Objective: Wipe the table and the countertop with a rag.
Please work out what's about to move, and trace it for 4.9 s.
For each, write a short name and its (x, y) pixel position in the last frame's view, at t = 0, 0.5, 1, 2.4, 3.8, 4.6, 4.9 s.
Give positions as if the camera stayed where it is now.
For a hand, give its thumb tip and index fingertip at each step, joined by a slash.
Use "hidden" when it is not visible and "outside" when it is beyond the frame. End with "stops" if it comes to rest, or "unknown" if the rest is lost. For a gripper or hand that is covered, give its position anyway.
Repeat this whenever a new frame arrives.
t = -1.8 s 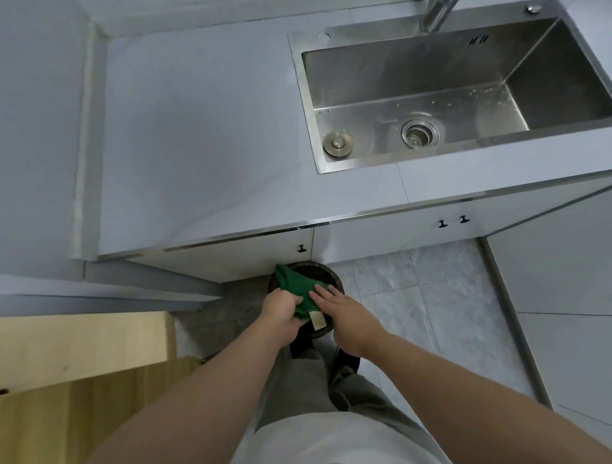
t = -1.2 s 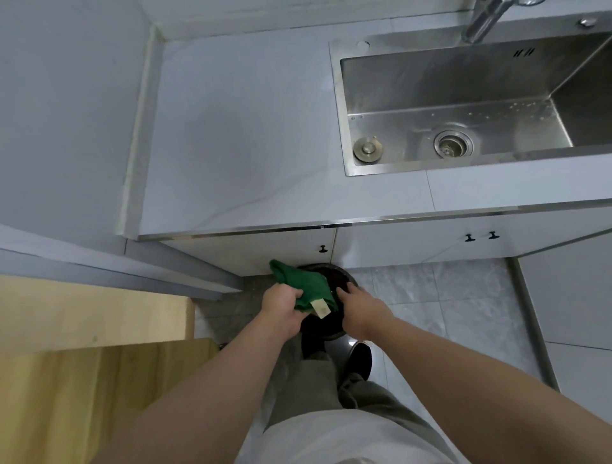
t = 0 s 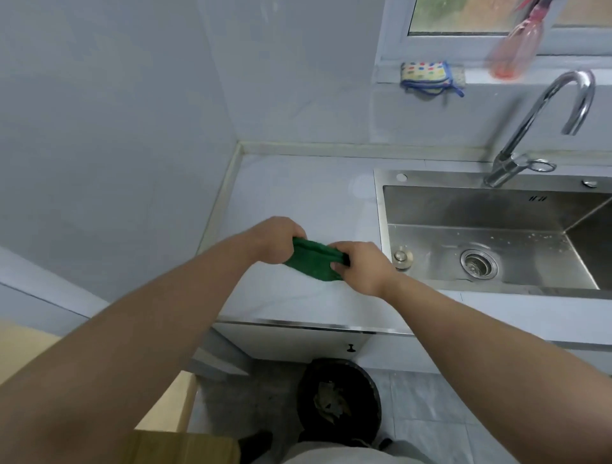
green rag: (315, 259) (338, 239) (311, 223) (252, 205) (305, 290) (369, 333) (369, 362)
left hand: (281, 243)/(300, 250) (313, 245)/(332, 244) (291, 239)/(294, 242) (236, 216)/(231, 216) (298, 311)/(299, 310) (358, 353)/(369, 334) (350, 377)/(362, 355)
right hand: (338, 263)/(326, 257) (363, 242)/(353, 239) (321, 234)/(316, 229) (255, 214)/(248, 210) (315, 280)/(296, 289) (392, 348)/(377, 321) (385, 383)/(374, 363)

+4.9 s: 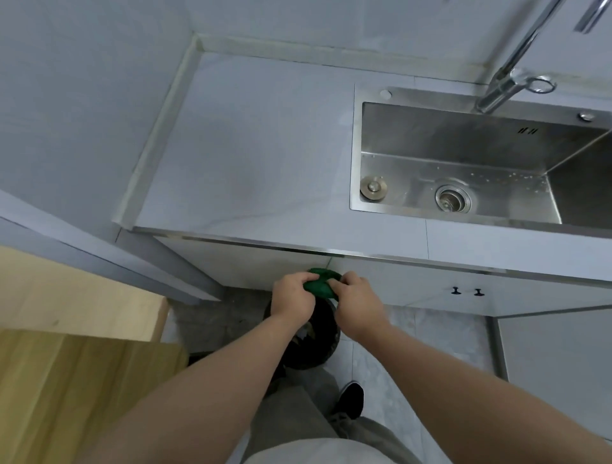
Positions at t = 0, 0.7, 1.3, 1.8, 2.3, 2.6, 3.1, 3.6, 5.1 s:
green rag: (322, 283) (328, 250) (321, 130) (340, 74) (327, 84) (318, 144) (309, 224) (310, 112) (247, 105)
left hand: (301, 295)/(317, 276) (302, 229)/(310, 229) (291, 120)/(303, 117) (325, 84)/(336, 73) (311, 95)/(327, 80) (298, 158)/(318, 143) (281, 244)/(310, 226) (290, 107)/(302, 113) (254, 119)/(250, 122)
right hand: (336, 302)/(329, 285) (351, 248)/(334, 244) (343, 126)/(338, 131) (354, 84)/(348, 81) (339, 98)/(337, 99) (330, 161)/(325, 155) (319, 258)/(316, 234) (335, 123)/(323, 119) (273, 103)/(254, 99)

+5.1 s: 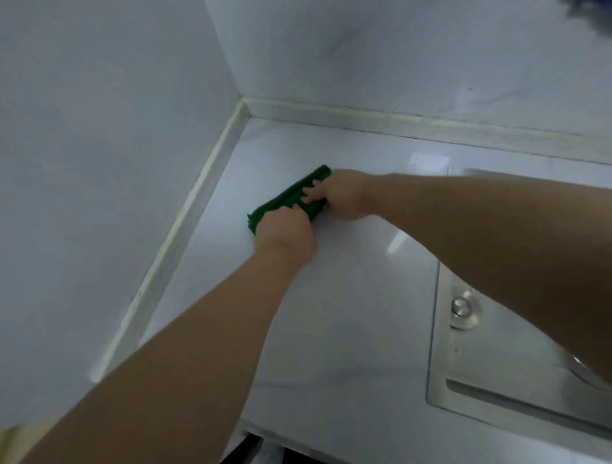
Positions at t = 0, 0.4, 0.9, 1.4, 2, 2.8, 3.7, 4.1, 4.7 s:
green rag: (292, 200) (345, 355) (317, 358) (291, 130) (284, 121) (221, 347) (471, 460) outside outside
left hand: (298, 224)/(293, 222) (316, 406)/(339, 351) (291, 336)/(312, 336) (292, 129)/(295, 124) (272, 134)/(272, 127) (218, 393)/(205, 421) outside outside outside
right hand: (328, 198)/(303, 188) (380, 405)/(359, 355) (342, 373)/(347, 370) (312, 128)/(306, 125) (284, 153)/(281, 130) (264, 366)/(263, 355) outside/(481, 449) outside outside

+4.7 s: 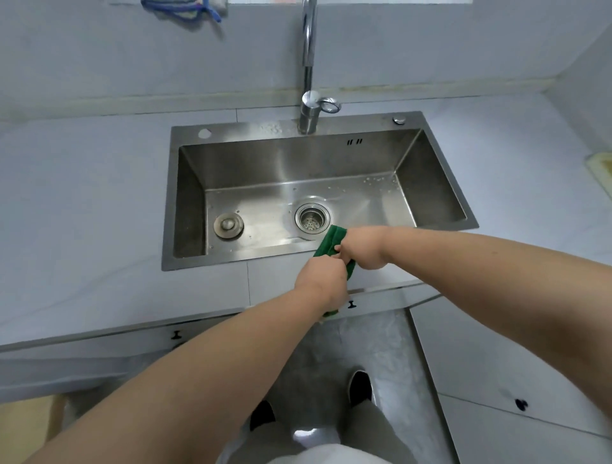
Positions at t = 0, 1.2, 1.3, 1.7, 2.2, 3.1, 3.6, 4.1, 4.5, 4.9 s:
green rag: (334, 253) (514, 227) (517, 226) (520, 224) (484, 97) (438, 103) (461, 133) (514, 208) (529, 231) (528, 193)
left hand: (337, 281)/(338, 278) (524, 253)/(520, 256) (530, 255)/(526, 255) (530, 211)/(517, 217) (475, 86)/(478, 92) (431, 107)/(428, 109) (451, 132)/(453, 133) (498, 209)/(495, 212) (508, 232)/(507, 235) (530, 175)/(523, 184)
right hand: (362, 252)/(345, 266) (544, 226)/(523, 238) (545, 226)/(528, 238) (560, 193)/(540, 208) (521, 82)/(487, 96) (450, 109)/(442, 108) (466, 129)/(459, 129) (519, 206)/(506, 206) (547, 234)/(513, 224) (573, 186)/(546, 194)

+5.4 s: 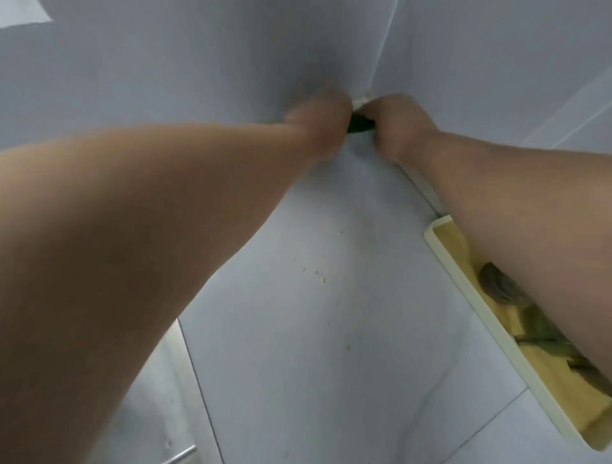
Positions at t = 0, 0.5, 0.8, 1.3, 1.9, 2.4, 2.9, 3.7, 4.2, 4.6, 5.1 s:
green rag: (360, 122) (352, 140) (376, 174) (346, 263) (353, 387) (363, 239) (384, 178) (287, 249) (338, 430) (334, 454) outside
left hand: (335, 116)/(334, 109) (333, 145)/(331, 143) (359, 165)/(370, 168) (326, 272)/(338, 265) (312, 406)/(324, 399) (345, 200)/(362, 213) (360, 167)/(360, 172) (250, 278)/(252, 272) outside outside outside
right hand: (374, 135)/(356, 119) (370, 153)/(375, 145) (395, 182)/(397, 184) (365, 286)/(363, 280) (381, 424)/(370, 413) (407, 246)/(403, 256) (375, 200)/(372, 199) (305, 261)/(290, 255) (367, 445)/(335, 414) (383, 454)/(336, 441) (259, 451)/(218, 460)

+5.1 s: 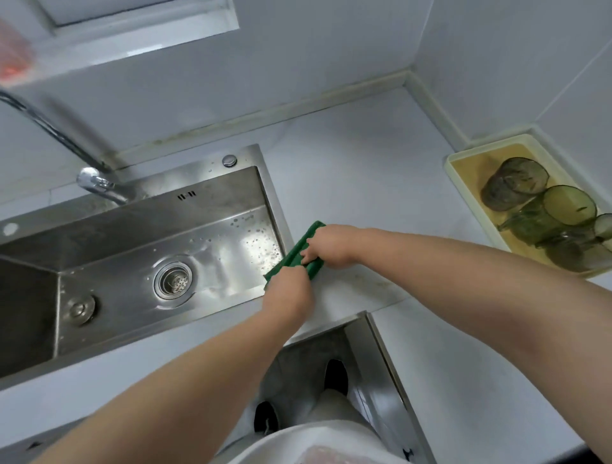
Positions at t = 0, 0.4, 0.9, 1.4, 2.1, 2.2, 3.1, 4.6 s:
green rag: (297, 256) (345, 260) (437, 285) (474, 337) (414, 190) (413, 173) (462, 252) outside
left hand: (297, 284)/(301, 286) (350, 292)/(354, 290) (433, 309)/(429, 315) (467, 354)/(456, 348) (412, 180)/(408, 189) (401, 171)/(395, 179) (436, 262)/(433, 266) unknown
right hand: (323, 254)/(300, 262) (360, 263)/(355, 271) (461, 287)/(430, 286) (507, 333)/(481, 335) (464, 167)/(438, 181) (449, 162)/(422, 172) (476, 263)/(462, 258) outside

